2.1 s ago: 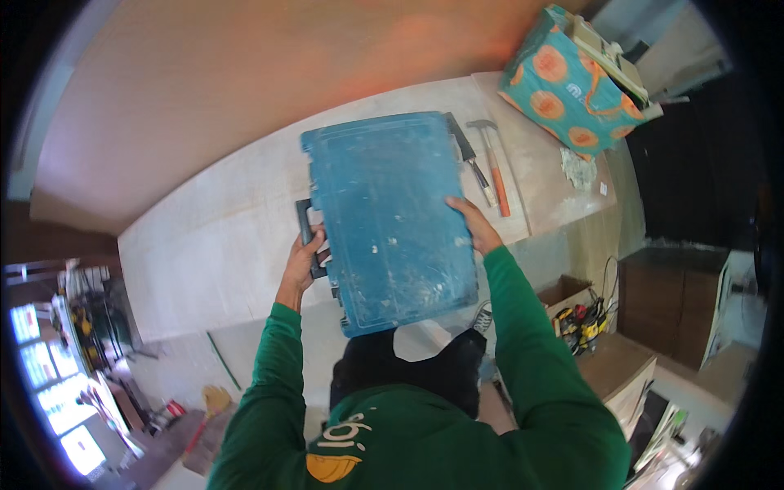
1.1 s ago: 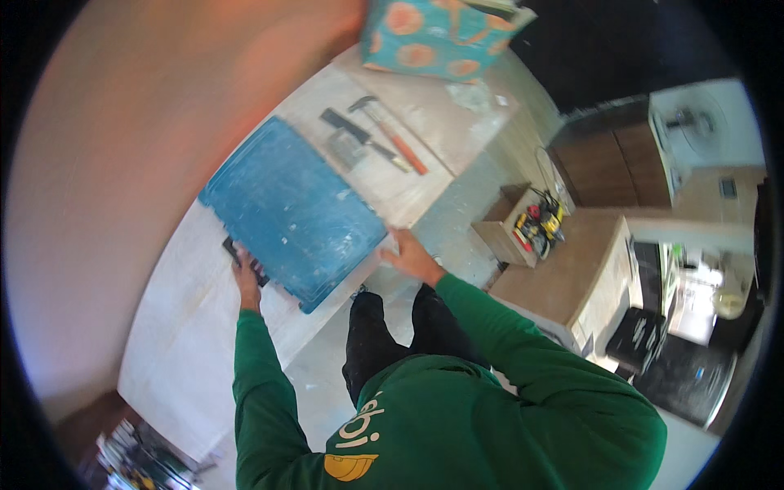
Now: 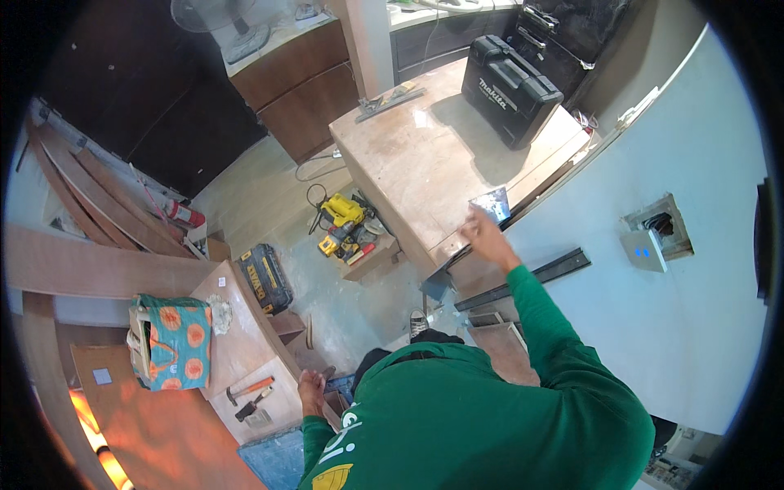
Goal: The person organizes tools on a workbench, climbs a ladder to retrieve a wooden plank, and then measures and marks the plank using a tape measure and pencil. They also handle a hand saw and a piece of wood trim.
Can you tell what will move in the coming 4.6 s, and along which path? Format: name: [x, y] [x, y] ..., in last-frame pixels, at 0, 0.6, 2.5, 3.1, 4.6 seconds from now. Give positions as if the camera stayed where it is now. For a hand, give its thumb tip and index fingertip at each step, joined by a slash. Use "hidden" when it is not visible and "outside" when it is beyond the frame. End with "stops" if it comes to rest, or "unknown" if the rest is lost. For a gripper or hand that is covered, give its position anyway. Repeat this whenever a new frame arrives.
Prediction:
black Makita tool case: [508, 92] [501, 89] [500, 100] [284, 214] [212, 360]
metal combination square with small hand tools: [390, 102] [390, 102] [353, 220] hidden [286, 414]
left hand: [304, 370]/[310, 370] [317, 356]/[312, 355] [362, 220]/[352, 216] [321, 381]/[321, 387] [314, 402]/[300, 404]
right hand: [461, 231]/[473, 209] [512, 76]/[531, 68] [479, 78]/[474, 75] [284, 209]/[278, 199] [497, 209]/[525, 193]

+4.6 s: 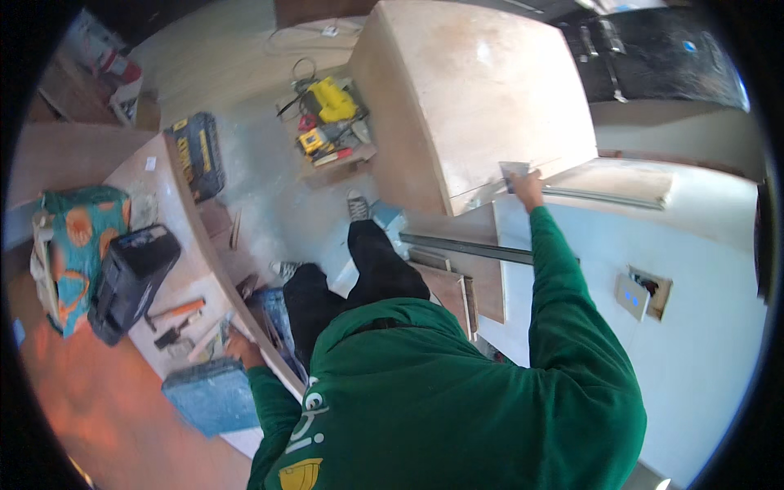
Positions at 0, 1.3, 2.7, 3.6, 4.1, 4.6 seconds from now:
wide putty scraper: [514, 175] [195, 319] stops
yellow cordless drill: [320, 141] [320, 141] [314, 166] [304, 422] [287, 469] [268, 449]
yellow corded jigsaw: [331, 100] [331, 100] [345, 73] [263, 305] [259, 383] [269, 384]
left hand: [245, 325]/[227, 326] [229, 321]/[233, 313] [321, 179]/[306, 165] [324, 429]/[313, 431] [287, 470]/[290, 466] [263, 452]/[270, 450]
right hand: [509, 173]/[537, 172] [327, 134]/[339, 121] [350, 81]/[349, 76] [329, 314]/[289, 285] [287, 389]/[263, 377] [303, 407]/[276, 389]

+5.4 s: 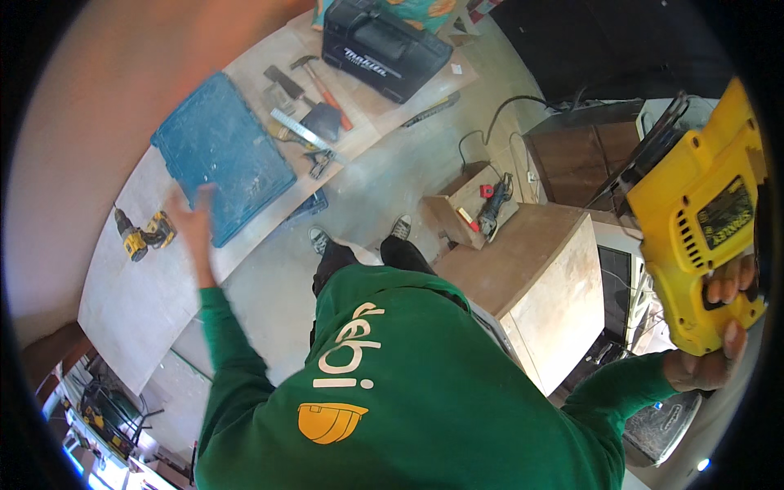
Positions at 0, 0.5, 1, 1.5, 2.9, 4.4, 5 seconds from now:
yellow corded jigsaw: [708, 227] [702, 162] [692, 119] [310, 119] [212, 136] stops
slim red blade box: [468, 219] [468, 219] [468, 219] [468, 219] [468, 219] [497, 183] [422, 220]
left hand: [212, 191]/[181, 184] [478, 194]/[470, 181] [419, 215]/[422, 217] unknown

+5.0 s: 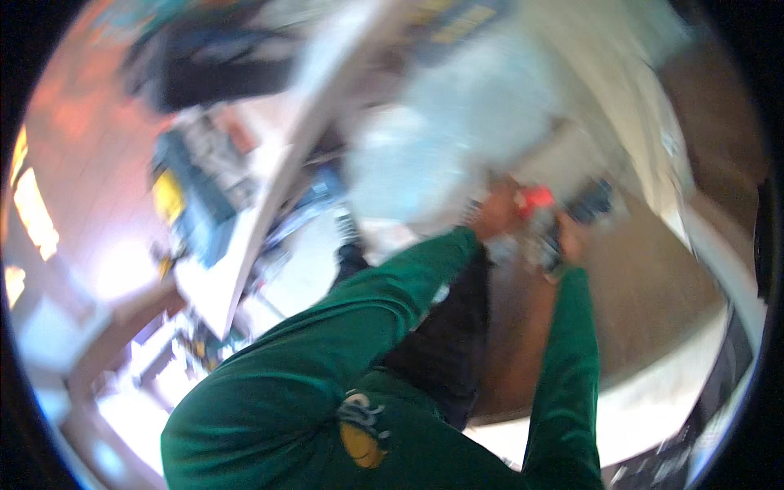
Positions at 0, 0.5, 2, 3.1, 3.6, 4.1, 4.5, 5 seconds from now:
dark angle grinder: [576, 218] [482, 271] [194, 229] [194, 229] [194, 229] [194, 229] hidden hidden
red tape measure: [537, 197] [281, 304] [218, 270] [218, 270] [218, 270] [218, 270] [231, 249] [217, 316]
slim red blade box: [381, 265] [263, 308] [213, 256] stops
narrow plywood strip: hidden hidden hidden [341, 333] [290, 368] [261, 384] [256, 391] [249, 392]
left hand: [529, 218]/[527, 191] [304, 302]/[297, 298] [242, 287]/[245, 287] [317, 330]/[340, 320] [279, 371]/[284, 362] [259, 393]/[260, 380] [251, 397]/[256, 384] [245, 397]/[250, 387]
right hand: [563, 214]/[572, 211] [465, 295]/[487, 257] [370, 291]/[404, 280] [354, 365]/[365, 352] [278, 333]/[291, 336] [248, 311]/[250, 296] [239, 245]/[232, 231] [215, 303]/[219, 304]

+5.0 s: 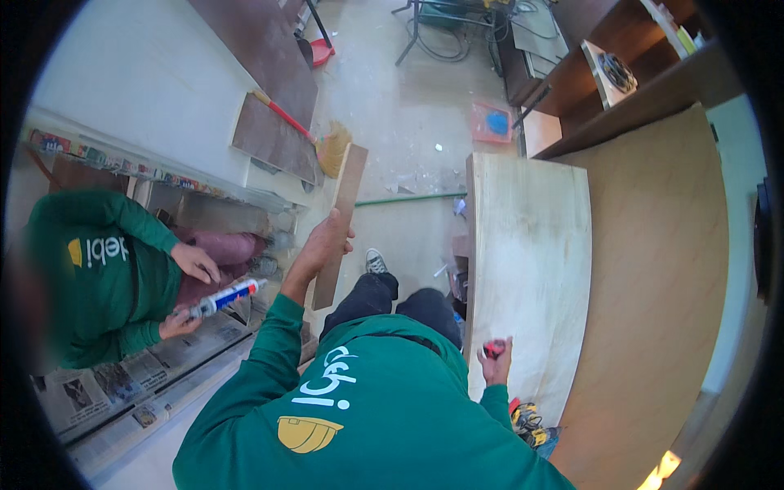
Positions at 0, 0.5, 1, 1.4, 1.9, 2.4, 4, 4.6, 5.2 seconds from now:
red tape measure: [494, 350] [467, 154] outside outside outside outside outside outside outside
narrow plywood strip: [339, 227] [326, 121] [351, 19] outside outside outside outside outside outside
left hand: [333, 209]/[350, 226] [325, 107]/[333, 134] [354, 18]/[348, 32] outside/[343, 0] outside outside outside outside outside
right hand: [507, 338]/[500, 340] [471, 149]/[465, 154] outside outside outside outside outside outside outside

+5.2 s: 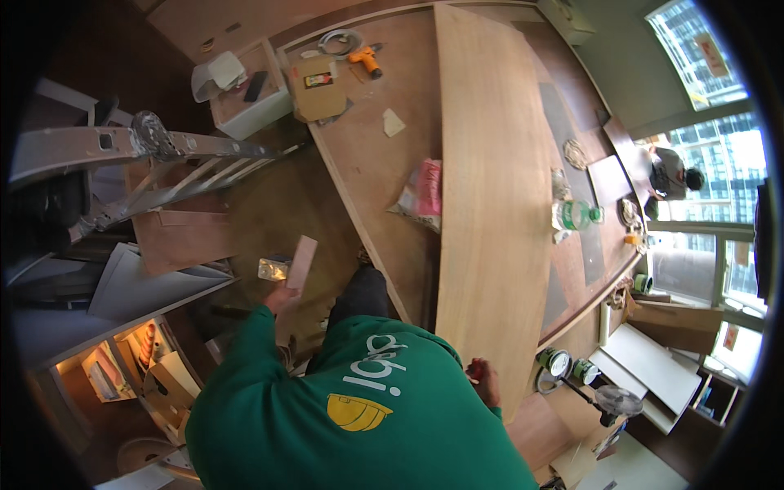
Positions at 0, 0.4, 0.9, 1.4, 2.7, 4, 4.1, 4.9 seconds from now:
red tape measure: [475, 370] [475, 336] [473, 286] [438, 326] [400, 159] [257, 66] [248, 71] [175, 118]
narrow plywood strip: [295, 277] [314, 260] [301, 282] [300, 255] [197, 188] [220, 214] [223, 213] [259, 188]
left hand: [293, 287]/[287, 274] [316, 264]/[308, 254] [298, 286]/[296, 282] [297, 246]/[294, 249] [173, 171]/[168, 177] [185, 213]/[194, 217] [184, 217]/[193, 220] [198, 241]/[206, 242]
right hand: [479, 362]/[469, 362] [455, 313]/[449, 318] [471, 267]/[464, 275] [439, 305]/[430, 308] [383, 157]/[379, 161] [243, 63]/[245, 70] [234, 68]/[236, 75] [159, 122]/[164, 126]

